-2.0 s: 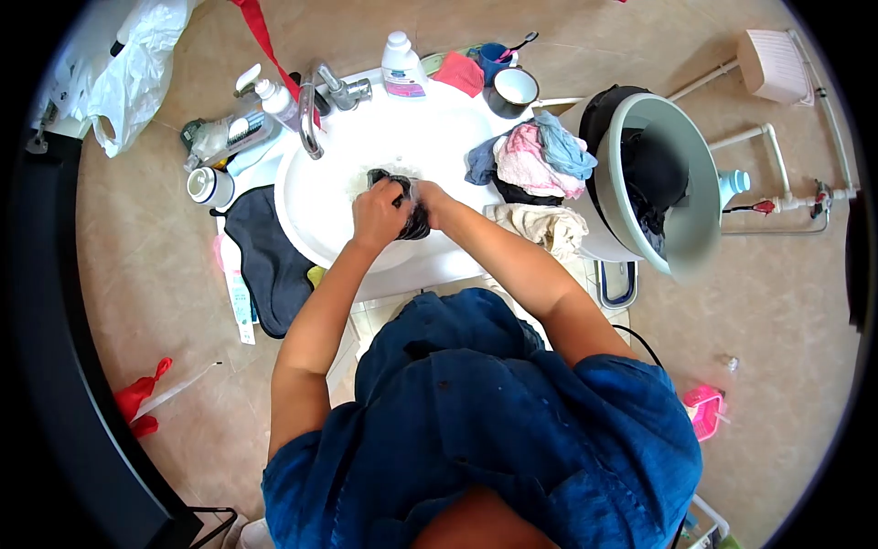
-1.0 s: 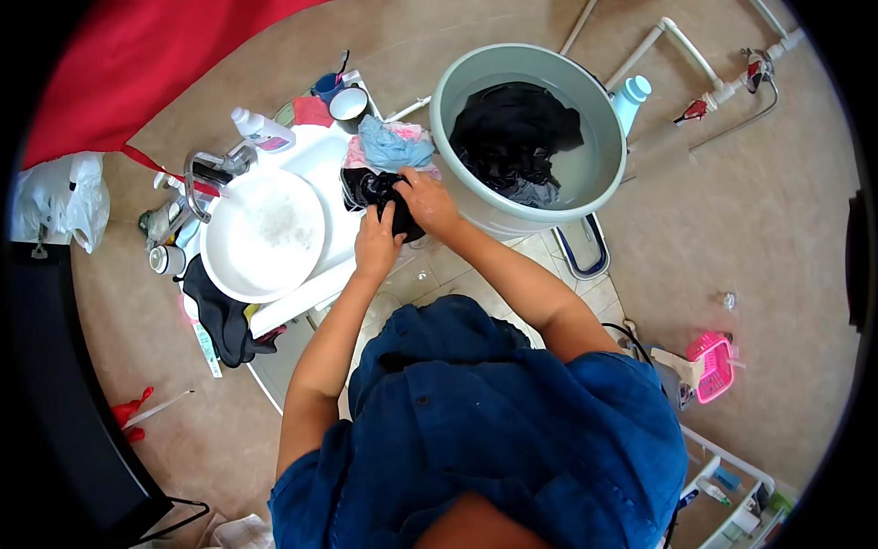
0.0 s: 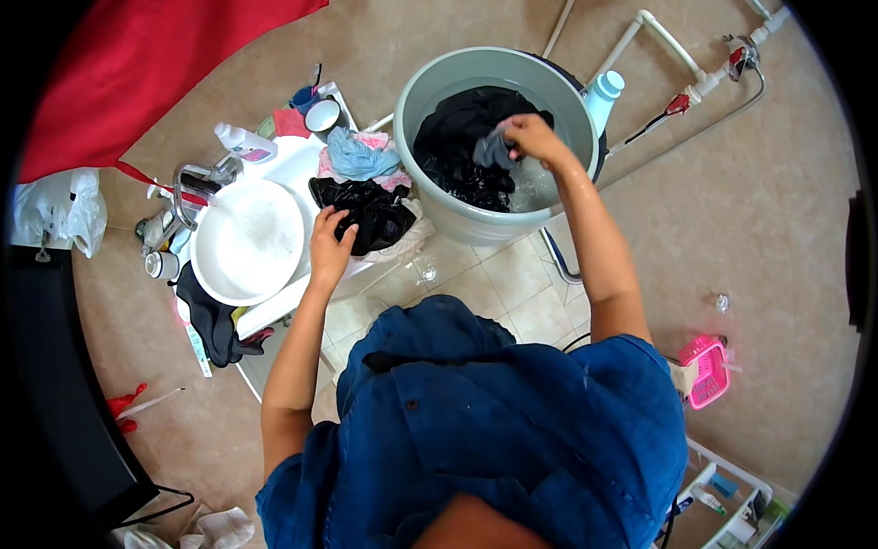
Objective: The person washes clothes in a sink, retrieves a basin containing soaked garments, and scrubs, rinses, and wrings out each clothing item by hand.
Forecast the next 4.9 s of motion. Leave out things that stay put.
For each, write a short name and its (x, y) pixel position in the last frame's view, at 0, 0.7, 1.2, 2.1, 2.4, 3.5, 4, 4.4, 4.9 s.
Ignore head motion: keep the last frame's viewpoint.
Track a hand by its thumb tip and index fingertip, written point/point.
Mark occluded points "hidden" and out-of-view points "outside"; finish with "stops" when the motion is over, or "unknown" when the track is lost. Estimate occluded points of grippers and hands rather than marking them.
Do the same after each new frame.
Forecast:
black underwear with gray lining: (494, 148) (484, 15) (472, 121) (216, 125) (226, 204) (247, 232) (247, 225) (258, 229) (248, 245)
left hand: (353, 227)/(346, 213) (408, 153)/(401, 137) (382, 155)/(380, 148) (271, 169)/(261, 142) (226, 213)/(248, 215) (259, 234)/(258, 236) (219, 239)/(219, 245) (261, 227)/(265, 226) (239, 222)/(234, 224)
right hand: (503, 134)/(498, 136) outside (464, 108)/(481, 98) (253, 67)/(254, 72) (230, 164)/(234, 170) (272, 224)/(264, 236) (282, 213)/(288, 207) (270, 217)/(271, 225) (245, 218)/(248, 227)

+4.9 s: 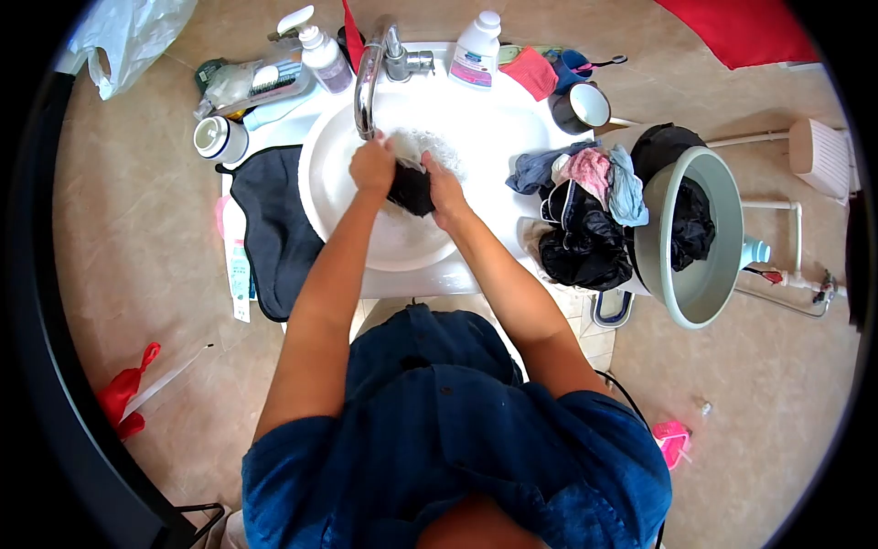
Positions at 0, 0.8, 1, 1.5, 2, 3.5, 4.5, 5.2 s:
black underwear with gray lining: (410, 188) (453, 207) (419, 184) (432, 173) (422, 179) (423, 163) (430, 169) (417, 187)
left hand: (393, 141)/(380, 138) (466, 168)/(448, 178) (401, 136)/(387, 153) (435, 181)/(421, 172) (418, 146)/(419, 159) (379, 139)/(355, 137) (372, 134)/(382, 149) (399, 163)/(399, 163)
right hand: (430, 152)/(417, 161) (451, 166)/(427, 168) (445, 157)/(431, 164) (448, 166)/(423, 174) (436, 149)/(429, 144) (446, 162)/(455, 157) (465, 155)/(461, 158) (446, 172)/(434, 167)

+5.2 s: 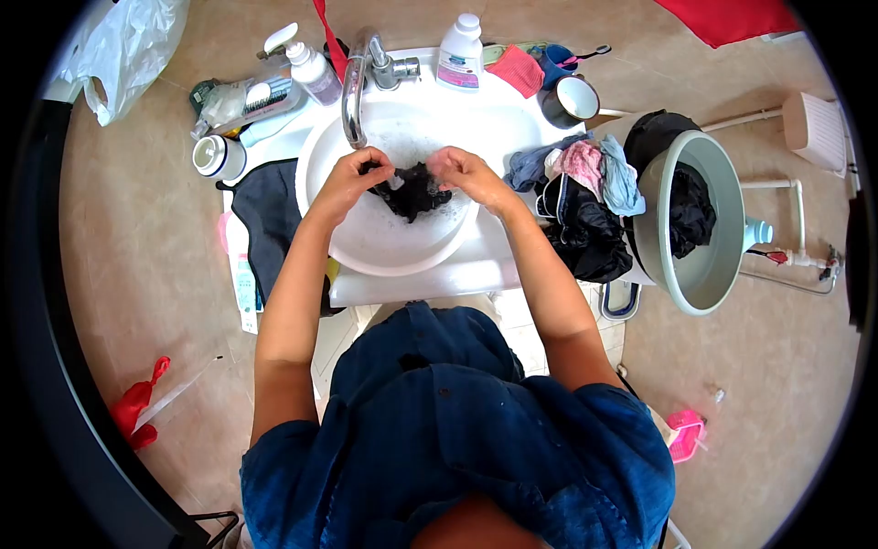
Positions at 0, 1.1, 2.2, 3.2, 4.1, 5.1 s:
left hand: (391, 170)/(390, 170) (383, 134)/(390, 148) (423, 146)/(409, 169) (421, 165)/(411, 165) (385, 162)/(368, 154) (395, 169)/(379, 159)
right hand: (438, 175)/(426, 171) (432, 150)/(442, 155) (419, 171)/(408, 176) (445, 162)/(420, 167) (442, 171)/(438, 164) (437, 173)/(436, 166)

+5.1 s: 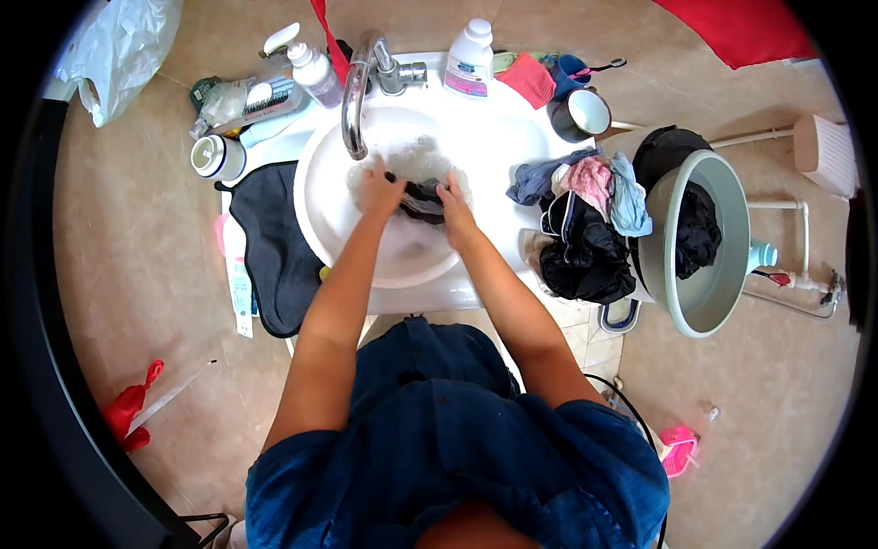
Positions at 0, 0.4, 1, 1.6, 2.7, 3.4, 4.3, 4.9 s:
black underwear with gray lining: (421, 200) (436, 199) (426, 169) (413, 193) (415, 191) (428, 203) (437, 175) (645, 235)
left hand: (397, 176)/(381, 165) (482, 218)/(459, 222) (419, 178)/(402, 168) (398, 148)/(382, 154) (391, 157)/(370, 144) (429, 156)/(417, 168) (482, 194)/(465, 203) (658, 250)/(649, 245)
right hand: (440, 183)/(439, 175) (449, 173)/(423, 185) (444, 181)/(435, 179) (444, 177)/(425, 185) (445, 182)/(443, 188) (438, 177)/(418, 178) (449, 168)/(427, 177) (665, 239)/(662, 227)

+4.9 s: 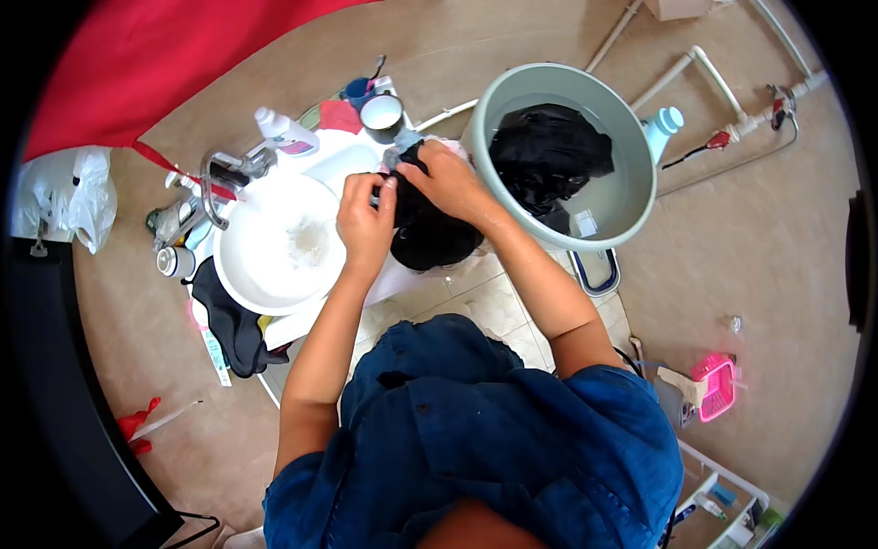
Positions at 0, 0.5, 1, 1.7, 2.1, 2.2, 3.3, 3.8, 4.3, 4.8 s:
black underwear with gray lining: (407, 178) (427, 200) (398, 207) stops
black shorts: (553, 145) (561, 144) (556, 139) (635, 41) (596, 49) (578, 46) (287, 244) (296, 260) (296, 261) (292, 242)
left hand: (392, 183)/(383, 184) (442, 218)/(431, 204) (439, 231)/(428, 200) (497, 193)/(483, 165) (519, 103)/(501, 110) (500, 88)/(506, 88) (285, 254)/(265, 232) (292, 250)/(279, 243) (282, 237)/(267, 234) (273, 230)/(275, 230)
right hand: (403, 170)/(416, 162) (530, 182)/(535, 132) (585, 128)/(597, 110) (723, 27)/(711, 12) (665, 35)/(650, 22) (652, 30)/(627, 16) (285, 242)/(285, 222) (305, 248)/(309, 245) (297, 238)/(294, 236) (297, 230)/(285, 236)

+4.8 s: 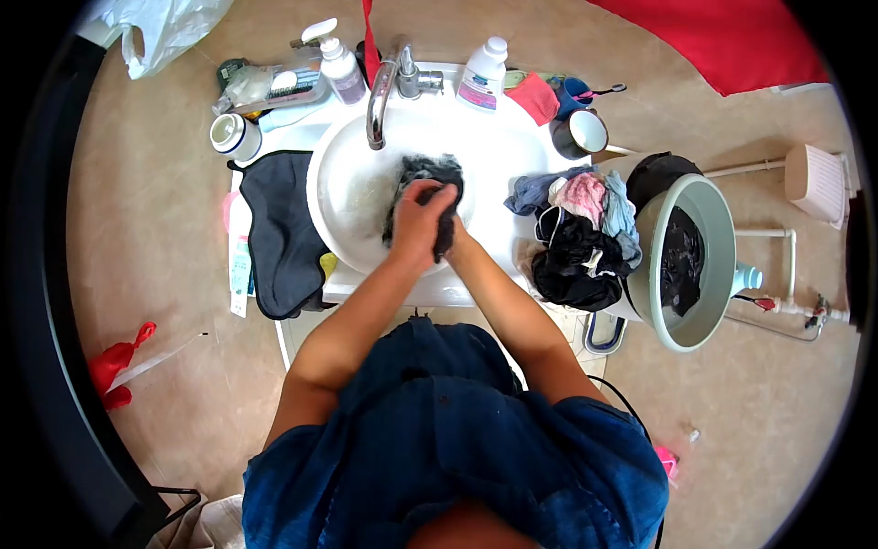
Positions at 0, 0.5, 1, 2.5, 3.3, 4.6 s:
black shorts: (429, 200) (404, 198) (385, 213) (410, 197) (407, 194) (352, 168)
left hand: (449, 190)/(441, 187) (361, 181)/(354, 166) (408, 195)/(402, 196) (391, 224)/(393, 195) (410, 202)/(401, 194) (231, 183)/(215, 133)
right hand: (439, 189)/(416, 185) (424, 207)/(428, 193) (419, 195)/(422, 175) (432, 230)/(411, 202) (412, 168)/(417, 175) (489, 98)/(487, 76)

